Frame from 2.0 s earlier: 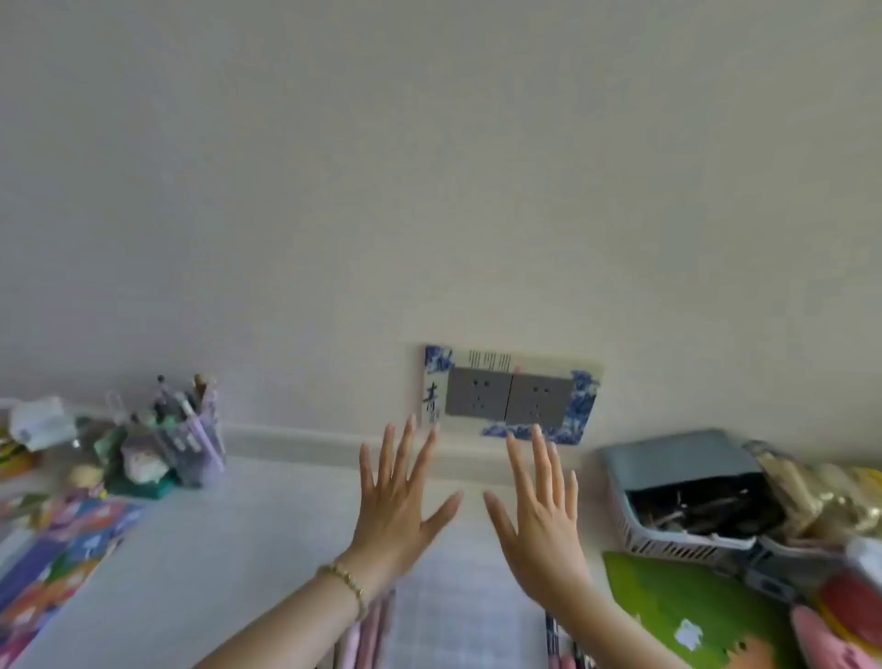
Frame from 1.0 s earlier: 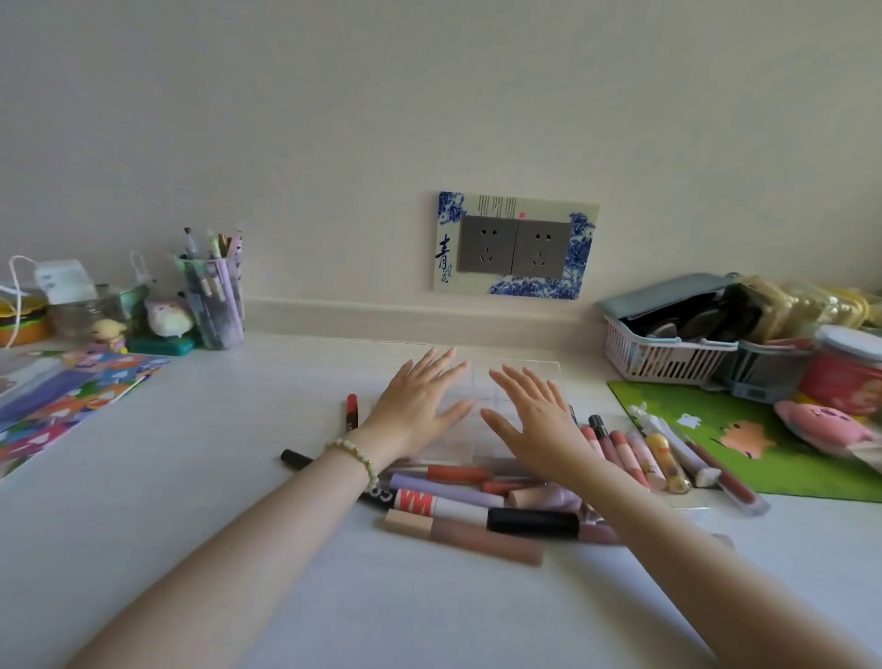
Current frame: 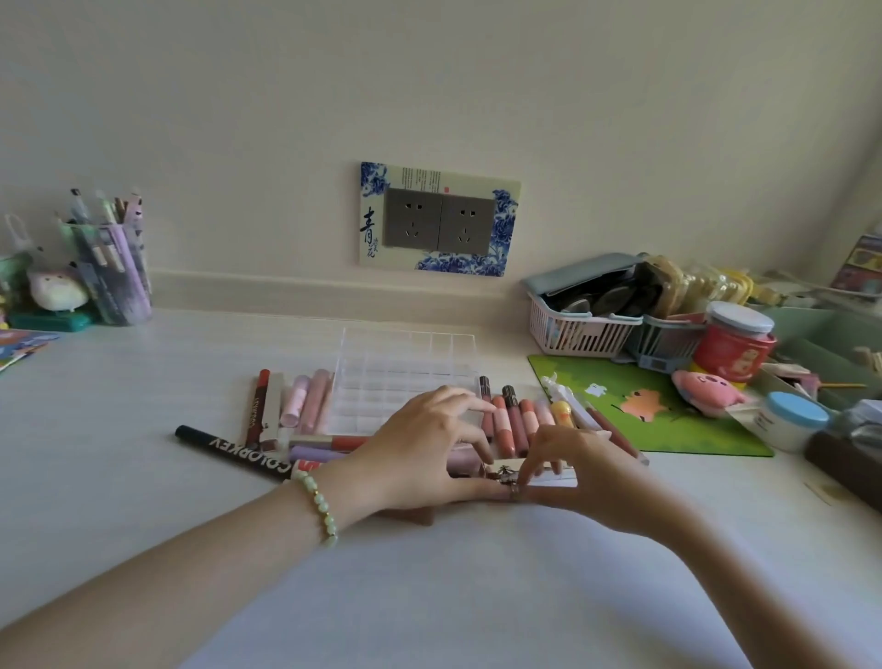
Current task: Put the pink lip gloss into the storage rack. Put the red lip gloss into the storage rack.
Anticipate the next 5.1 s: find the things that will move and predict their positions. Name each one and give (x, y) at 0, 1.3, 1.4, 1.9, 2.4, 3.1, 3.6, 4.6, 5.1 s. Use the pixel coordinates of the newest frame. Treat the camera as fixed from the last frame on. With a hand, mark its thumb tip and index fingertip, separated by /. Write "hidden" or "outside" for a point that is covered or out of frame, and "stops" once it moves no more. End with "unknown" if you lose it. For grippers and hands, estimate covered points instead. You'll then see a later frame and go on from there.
pink lip gloss with bear charm: (535, 494) (343, 261) (341, 263) (346, 287) (344, 305) stops
left hand: (511, 485)/(494, 462) (357, 228)/(366, 225) (357, 233)/(366, 234) (363, 264)/(366, 255) (362, 285)/(361, 278) (357, 286)/(357, 275) (347, 281)/(351, 269) (266, 440)/(276, 366) (268, 441)/(269, 345)
right hand: (513, 499)/(515, 488) (351, 275)/(351, 266) (351, 276)/(350, 268) (351, 296)/(353, 288) (347, 312)/(352, 307) (346, 315)/(348, 306) (348, 291)/(360, 281) (266, 386)/(274, 371) (279, 368)/(282, 358)

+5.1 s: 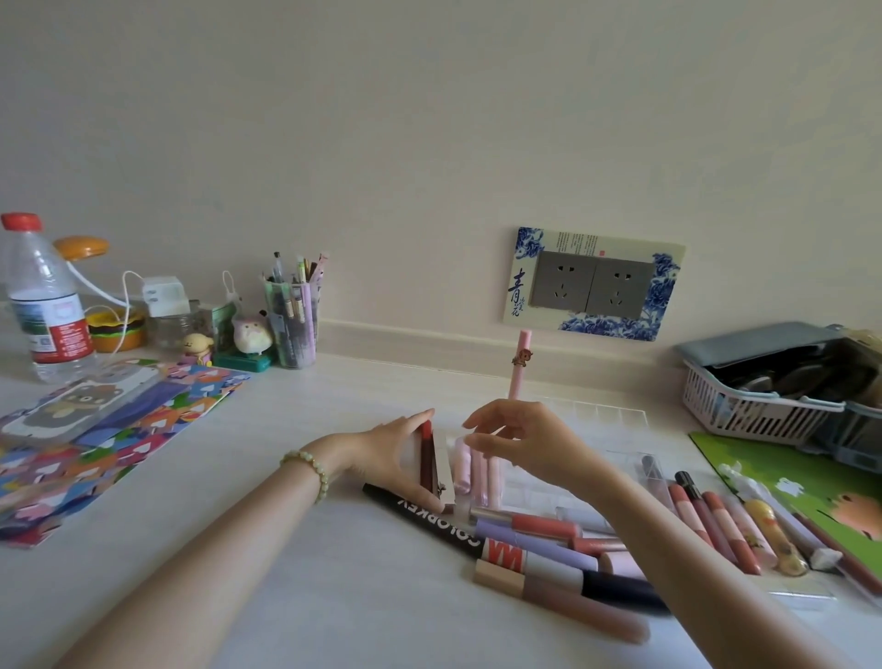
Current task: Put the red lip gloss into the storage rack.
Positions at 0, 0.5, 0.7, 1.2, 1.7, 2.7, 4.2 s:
red Colorkey lip gloss: (427, 459) (432, 458) (433, 455) (425, 423) (521, 355) (547, 371) (542, 382)
left hand: (444, 507)/(432, 403) (437, 512)/(436, 402) (438, 507)/(435, 400) (402, 435)/(411, 440) (495, 393)/(500, 365) (535, 443)/(499, 383) (520, 442)/(497, 389)
right hand: (466, 436)/(466, 425) (466, 434)/(465, 427) (467, 431)/(467, 425) (469, 428)/(465, 426) (546, 333)/(535, 319) (550, 339)/(550, 335) (555, 333)/(565, 324)

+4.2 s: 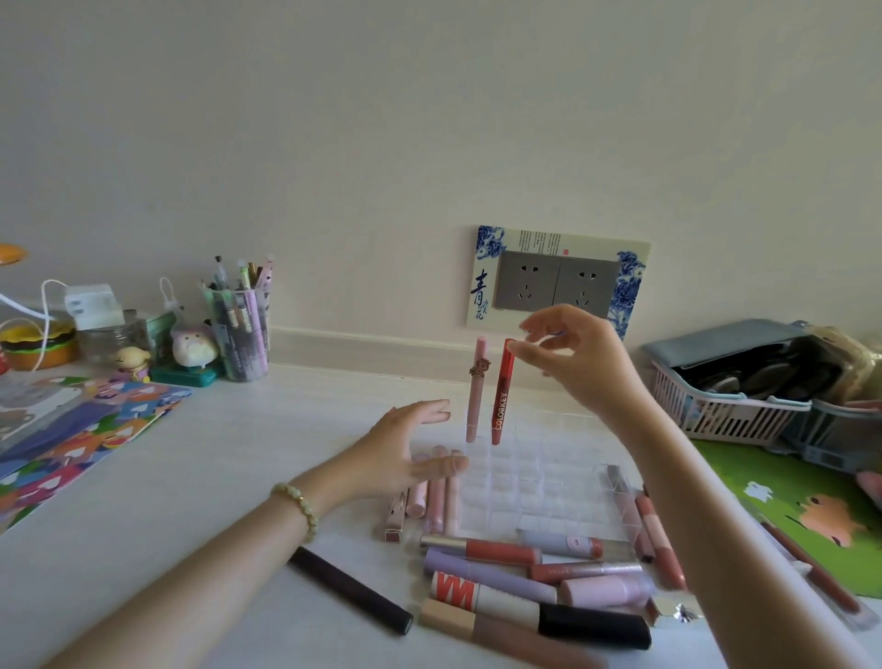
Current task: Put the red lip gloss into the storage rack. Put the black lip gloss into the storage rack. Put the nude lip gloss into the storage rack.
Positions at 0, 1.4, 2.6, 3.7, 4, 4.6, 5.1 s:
black Colorkey lip gloss: (350, 590) (524, 370) (541, 378) (526, 395) stops
left hand: (473, 462)/(455, 401) (467, 361)/(484, 378) (500, 460)/(457, 403) (498, 457)/(470, 409) (506, 463)/(464, 403) (538, 580)/(527, 503) (527, 647)/(509, 615)
right hand: (510, 341)/(521, 330) (576, 370)/(567, 363) (545, 340)/(546, 327) (528, 360)/(531, 349) (550, 366)/(556, 353) (589, 530)/(581, 509) (596, 574)/(589, 558)

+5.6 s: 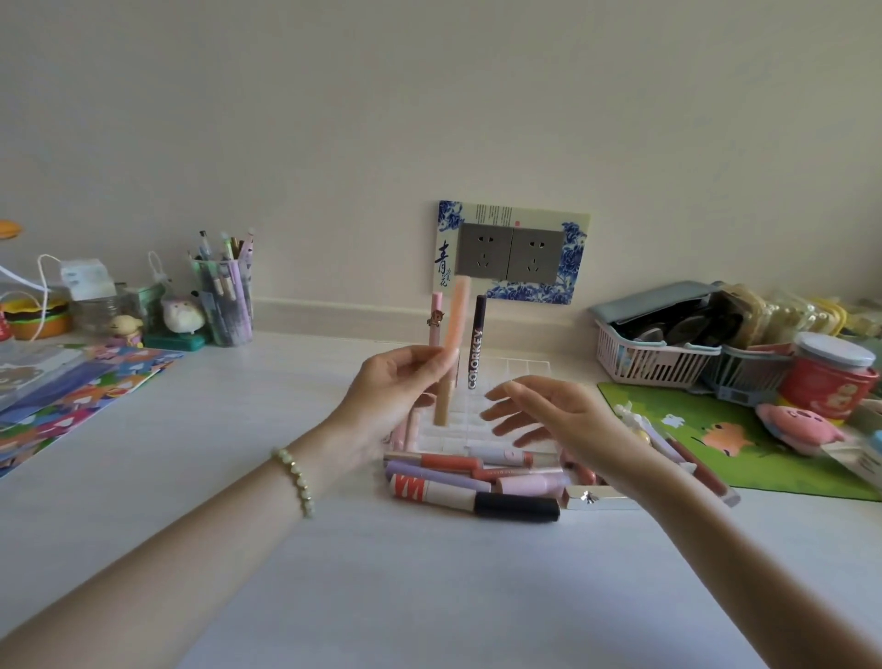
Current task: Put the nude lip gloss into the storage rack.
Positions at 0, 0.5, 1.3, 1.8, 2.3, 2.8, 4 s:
pink lip gloss with bear charm: (434, 331) (434, 331) (434, 331) (434, 331) (434, 331) (434, 331) (388, 307)
nude lip gloss with beige cap: (451, 350) (465, 338) (514, 314) (504, 341) (505, 342) (502, 342) (436, 321)
left hand: (458, 355)/(461, 368) (457, 321)/(464, 334) (486, 401)/(492, 391) (491, 398)/(493, 388) (489, 399)/(492, 389) (460, 331)/(446, 331) (400, 288)/(400, 289)
right hand: (507, 387)/(486, 398) (507, 347)/(508, 332) (524, 273)/(524, 265) (506, 306)/(507, 299) (501, 315)/(506, 306) (503, 311)/(504, 306) (432, 290)/(437, 281)

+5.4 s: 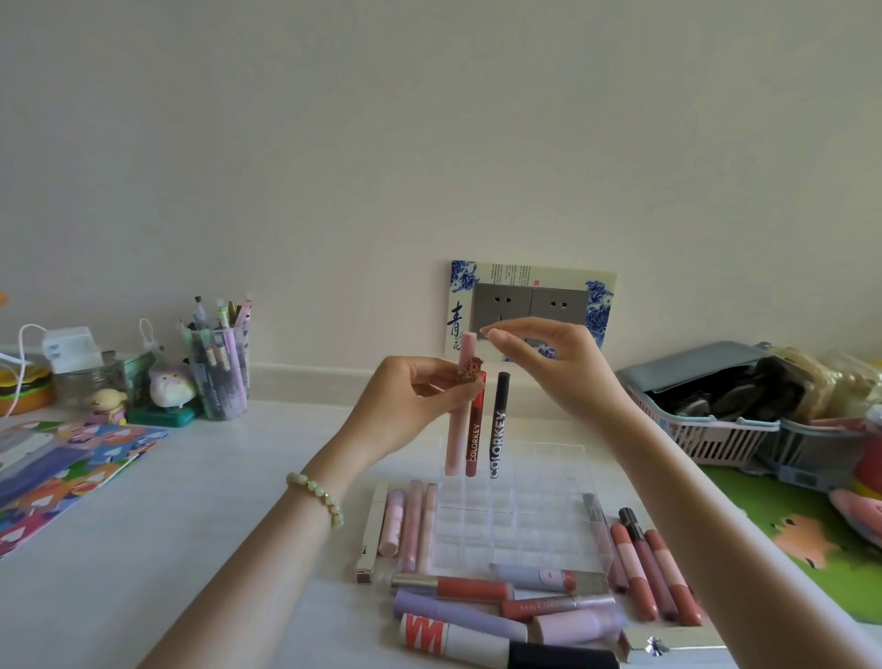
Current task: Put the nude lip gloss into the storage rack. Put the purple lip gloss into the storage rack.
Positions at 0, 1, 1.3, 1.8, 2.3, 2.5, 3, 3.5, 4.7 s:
pink lip gloss with bear charm: (460, 401) (533, 403) (523, 422) stops
pale purple lip gloss with sculpted white cap: hidden hidden hidden hidden hidden hidden hidden (733, 560) (723, 514)
left hand: (481, 383)/(482, 377) (475, 418)/(443, 369) (467, 416)/(445, 380) (467, 411)/(446, 376) (467, 407)/(446, 370) (467, 404)/(446, 367) (450, 424)/(429, 384) (579, 539)/(561, 500) (676, 500)/(653, 465)
right hand: (489, 334)/(480, 330) (540, 355)/(537, 357) (525, 378)/(523, 378) (521, 382)/(522, 379) (518, 383)/(521, 375) (520, 382)/(522, 373) (555, 401)/(563, 378) (669, 496)/(657, 477) (686, 474)/(685, 480)

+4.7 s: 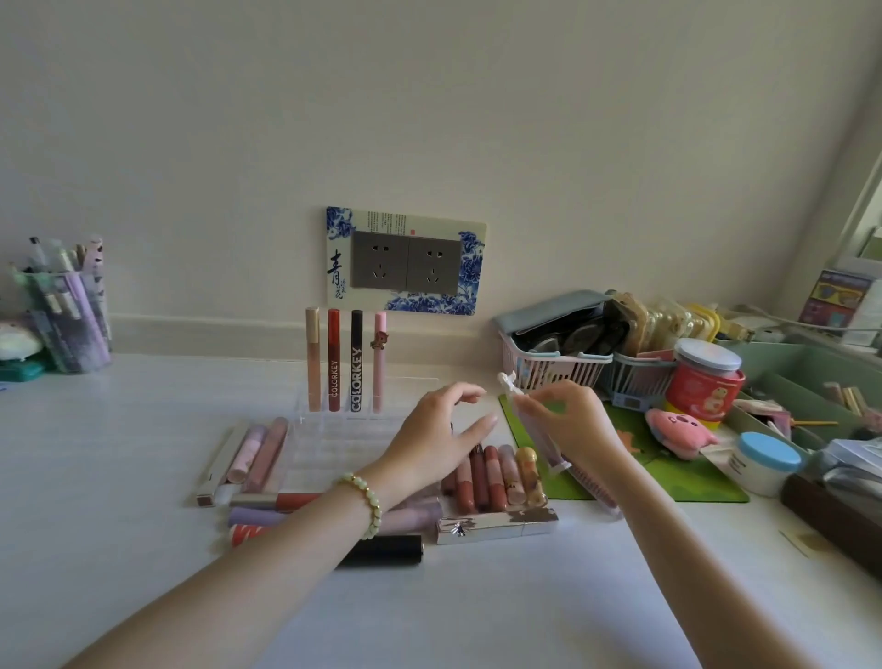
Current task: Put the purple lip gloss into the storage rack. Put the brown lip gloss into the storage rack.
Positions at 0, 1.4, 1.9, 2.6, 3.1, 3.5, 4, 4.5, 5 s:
pale purple lip gloss with sculpted white cap: (535, 423) (403, 367) stops
brown lip gloss in clear tube: (590, 484) (590, 484) (590, 484) (609, 467) (533, 420) (425, 361) (402, 359) (421, 342) (418, 363)
left hand: (495, 413)/(485, 388) (409, 440)/(413, 411) (423, 439)/(425, 410) (545, 443)/(535, 424) (499, 420)/(492, 404) (452, 412)/(446, 406) (427, 405)/(419, 397) (416, 421)/(416, 389) (418, 437)/(419, 403)
right hand: (513, 395)/(517, 401) (405, 358)/(406, 348) (426, 348)/(429, 335) (576, 443)/(585, 430) (525, 396)/(530, 375) (429, 334)/(437, 326) (409, 323)/(420, 327) (440, 310)/(443, 300) (435, 336)/(436, 324)

